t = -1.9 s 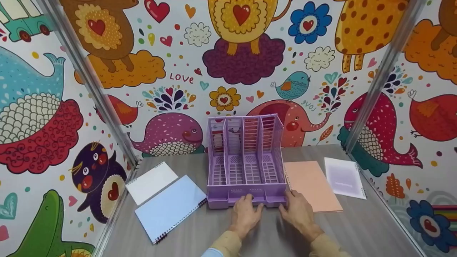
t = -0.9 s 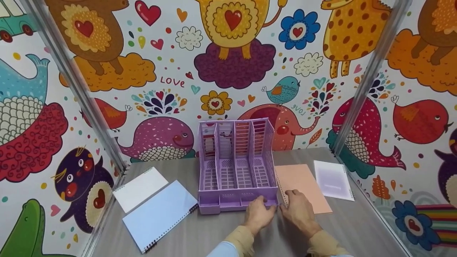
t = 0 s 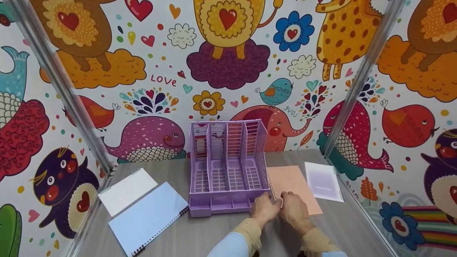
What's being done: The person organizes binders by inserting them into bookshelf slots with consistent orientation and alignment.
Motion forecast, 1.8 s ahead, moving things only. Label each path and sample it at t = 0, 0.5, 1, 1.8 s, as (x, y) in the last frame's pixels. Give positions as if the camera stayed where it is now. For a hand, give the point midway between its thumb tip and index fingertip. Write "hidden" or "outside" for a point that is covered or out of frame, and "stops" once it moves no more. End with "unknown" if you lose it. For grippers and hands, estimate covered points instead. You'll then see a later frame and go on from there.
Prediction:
left hand: (276, 202) (280, 199) (281, 192) (288, 190)

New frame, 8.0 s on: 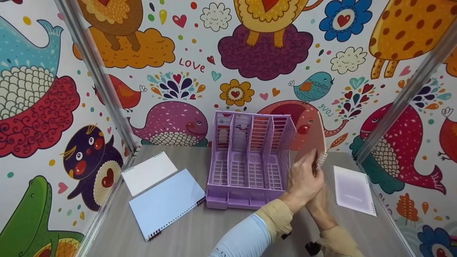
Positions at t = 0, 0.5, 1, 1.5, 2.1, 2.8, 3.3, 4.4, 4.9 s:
peach spiral notebook: (311, 141) (303, 141) (302, 142) (297, 143) (294, 143) (290, 142) (290, 141) (286, 143) (290, 144)
left hand: (318, 161) (308, 161) (305, 161) (276, 163) (226, 165) (214, 178) stops

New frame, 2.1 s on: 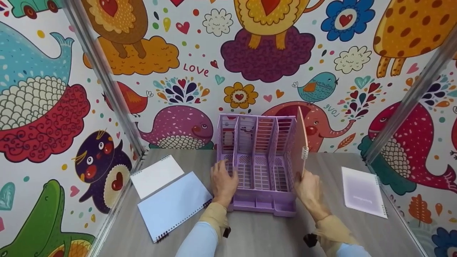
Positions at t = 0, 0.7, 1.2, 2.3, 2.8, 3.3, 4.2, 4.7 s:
peach spiral notebook: (299, 144) (296, 143) (295, 143) (292, 145) (296, 146) (297, 151) stops
left hand: (231, 167) (220, 181) stops
right hand: (298, 176) (293, 174) (293, 174) (290, 175) (294, 175) (296, 177) (291, 181) (294, 188)

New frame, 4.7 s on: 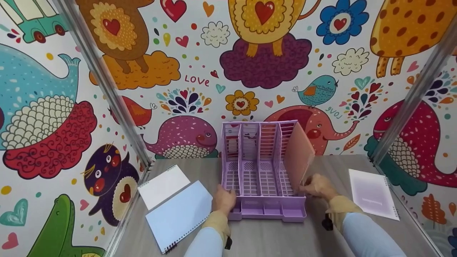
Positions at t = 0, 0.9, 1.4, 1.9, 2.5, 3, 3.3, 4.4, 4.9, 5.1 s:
right hand: (301, 193) (314, 185) (332, 182) (364, 193) (391, 207) (386, 211) (384, 210) unknown

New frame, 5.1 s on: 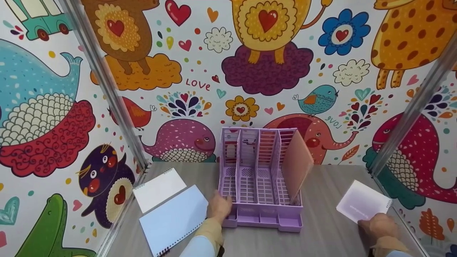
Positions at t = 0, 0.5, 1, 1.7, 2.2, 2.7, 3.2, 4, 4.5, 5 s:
small lavender and white notebook: hidden (361, 205) (358, 207) (356, 214) (354, 212) (354, 210) (355, 209) (356, 209) (342, 184) (349, 177)

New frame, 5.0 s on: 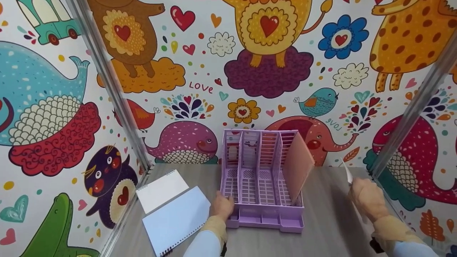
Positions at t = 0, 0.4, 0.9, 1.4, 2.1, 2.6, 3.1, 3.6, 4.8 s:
small lavender and white notebook: (349, 178) (342, 171) (336, 159) (336, 146) (319, 137) (300, 140) (282, 147) (272, 162) (277, 160)
right hand: (350, 192) (346, 180) (339, 162) (344, 148) (327, 143) (312, 147) (292, 151) (276, 165) (279, 176)

